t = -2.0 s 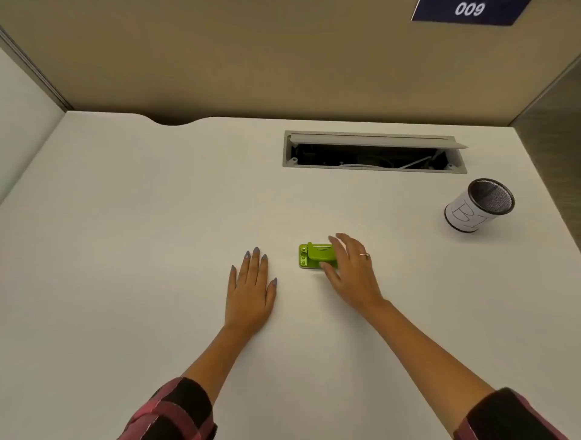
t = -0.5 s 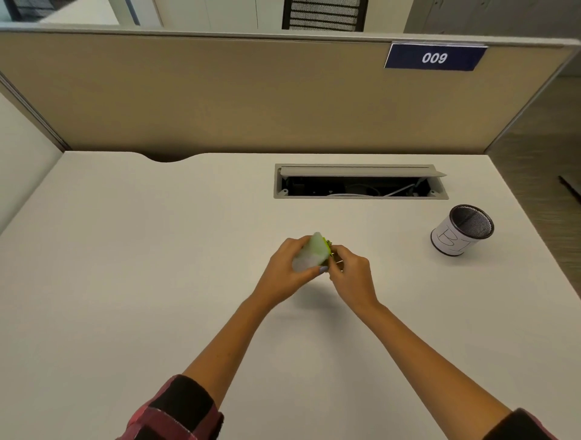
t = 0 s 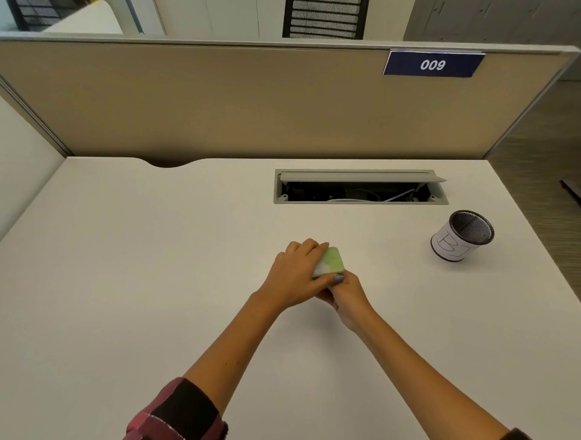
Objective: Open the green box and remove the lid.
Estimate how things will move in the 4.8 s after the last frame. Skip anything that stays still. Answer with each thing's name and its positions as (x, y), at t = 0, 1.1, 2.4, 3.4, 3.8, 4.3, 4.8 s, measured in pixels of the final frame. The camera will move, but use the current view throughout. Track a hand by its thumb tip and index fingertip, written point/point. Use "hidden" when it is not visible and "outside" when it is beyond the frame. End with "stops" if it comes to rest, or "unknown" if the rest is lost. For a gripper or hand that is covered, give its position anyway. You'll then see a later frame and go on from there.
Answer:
green hole-punch box: (325, 268) (324, 271) (320, 275) (333, 260) (332, 256) (330, 262) (328, 264)
translucent plastic lid: (325, 262) (325, 266) (321, 270) (332, 255) (331, 252) (329, 258) (327, 261)
left hand: (341, 273)/(327, 241) (343, 271)/(325, 252) (331, 249)/(333, 249) (313, 272)/(317, 258) (318, 268)/(314, 234) (313, 240)/(293, 255) (313, 245)/(292, 257)
right hand: (322, 273)/(313, 267) (324, 273)/(311, 275) (313, 278)/(310, 271) (333, 268)/(326, 258) (331, 267)/(324, 257) (329, 270)/(323, 261) (328, 273)/(323, 263)

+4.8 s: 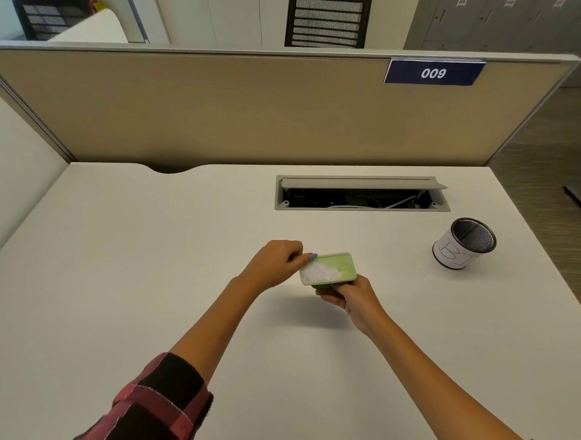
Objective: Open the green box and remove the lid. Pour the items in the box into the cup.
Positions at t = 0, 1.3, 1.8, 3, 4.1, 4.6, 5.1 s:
green hole-punch box: (329, 272) (330, 269) (330, 266) (331, 266) (323, 276) (335, 275) (417, 258)
translucent plastic lid: (328, 269) (330, 265) (333, 233) (270, 246) (272, 283) (265, 284) (265, 284)
white paper scraps: (320, 273) hidden (325, 268) (324, 267) (316, 276) (327, 275) (403, 258)
left hand: (313, 253)/(292, 265) (334, 275)/(330, 243) (341, 246)/(330, 216) (262, 248)/(261, 245) (262, 299)/(250, 288) (293, 325)/(295, 309) (352, 320)/(344, 303)
right hand: (329, 281)/(323, 271) (325, 279)/(321, 271) (327, 276)/(321, 266) (332, 281)/(324, 269) (323, 291)/(317, 280) (335, 288)/(329, 278) (417, 272)/(414, 263)

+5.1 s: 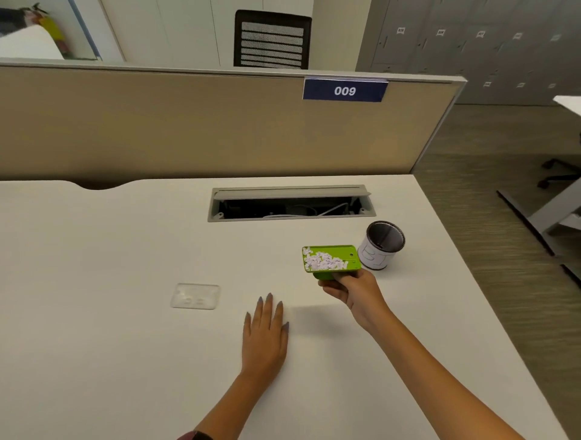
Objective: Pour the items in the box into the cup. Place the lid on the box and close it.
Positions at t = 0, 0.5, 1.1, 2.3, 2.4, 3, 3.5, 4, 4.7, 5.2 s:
green hole-punch box: (331, 259) (419, 228) (418, 217) (412, 214) (411, 218) (410, 230) (412, 222) (410, 213) (299, 268) (187, 273)
translucent plastic lid: (195, 296) (195, 296) (195, 296) (195, 296) (195, 296) (195, 296) (195, 296) (195, 296) (195, 296) (216, 298)
white paper scraps: (323, 261) (408, 229) (397, 233) (394, 245) (394, 245) (394, 245) (394, 245) hidden hidden hidden
left hand: (283, 326)/(279, 311) (332, 297)/(317, 283) (344, 284)/(331, 264) (365, 274)/(341, 252) (388, 266)/(358, 238) (414, 252)/(390, 213) (415, 253)/(391, 214) (412, 237)/(377, 203) (306, 284)/(287, 254) (193, 289)/(181, 266)
right hand: (333, 273)/(328, 264) (422, 238)/(418, 232) (434, 218)/(427, 224) (426, 221)/(414, 211) (423, 220)/(414, 211) (419, 226)/(411, 219) (427, 220)/(418, 213) (412, 225)/(407, 215) (305, 284)/(297, 270) (226, 305)/(231, 290)

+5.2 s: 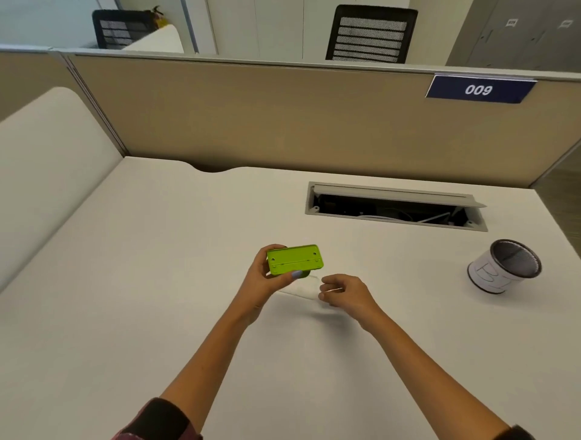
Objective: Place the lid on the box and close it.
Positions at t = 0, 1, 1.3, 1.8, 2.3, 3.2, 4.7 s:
green hole-punch box: (295, 259) (275, 262) (307, 262) (338, 265) (347, 270) (360, 262) (357, 266)
translucent plastic lid: (301, 288) (346, 279) (346, 260) (349, 271) (356, 272) (359, 258) (356, 264)
left hand: (301, 276)/(288, 252) (280, 280)/(272, 253) (312, 280)/(301, 253) (342, 285)/(334, 254) (351, 288)/(345, 257) (354, 271)/(354, 249) (339, 261)/(329, 265)
right hand: (319, 297)/(323, 283) (348, 263)/(345, 260) (344, 251)/(347, 238) (331, 285)/(342, 239) (348, 285)/(343, 253) (363, 269)/(354, 246) (372, 273)/(379, 266)

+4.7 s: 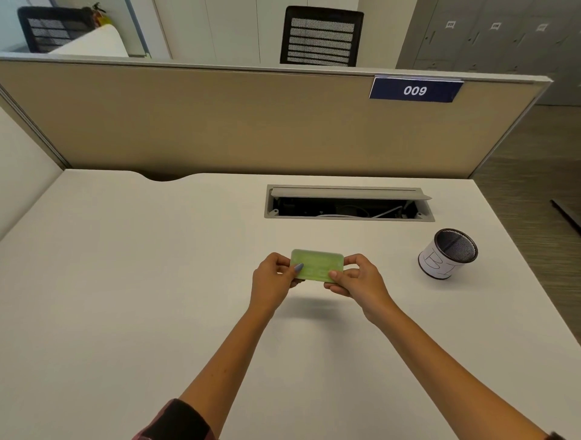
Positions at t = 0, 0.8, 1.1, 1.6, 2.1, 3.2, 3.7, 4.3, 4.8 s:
green hole-punch box: (317, 267) (317, 269) (317, 267) (316, 268) (315, 268) (318, 276) (306, 274) (302, 281) (302, 286)
left hand: (299, 264)/(290, 268) (297, 257)/(300, 258) (306, 254)/(306, 255) (307, 251)/(308, 251) (290, 255)/(294, 254) (317, 285)/(302, 261) (297, 250)/(319, 263) (290, 262)/(302, 271) (293, 264)/(297, 277)
right hand: (331, 273)/(338, 265) (336, 259)/(333, 261) (329, 259)/(323, 257) (327, 258)/(321, 255) (339, 263)/(335, 262) (318, 287)/(333, 264) (313, 286)/(304, 258) (318, 271)/(317, 266) (313, 289)/(315, 285)

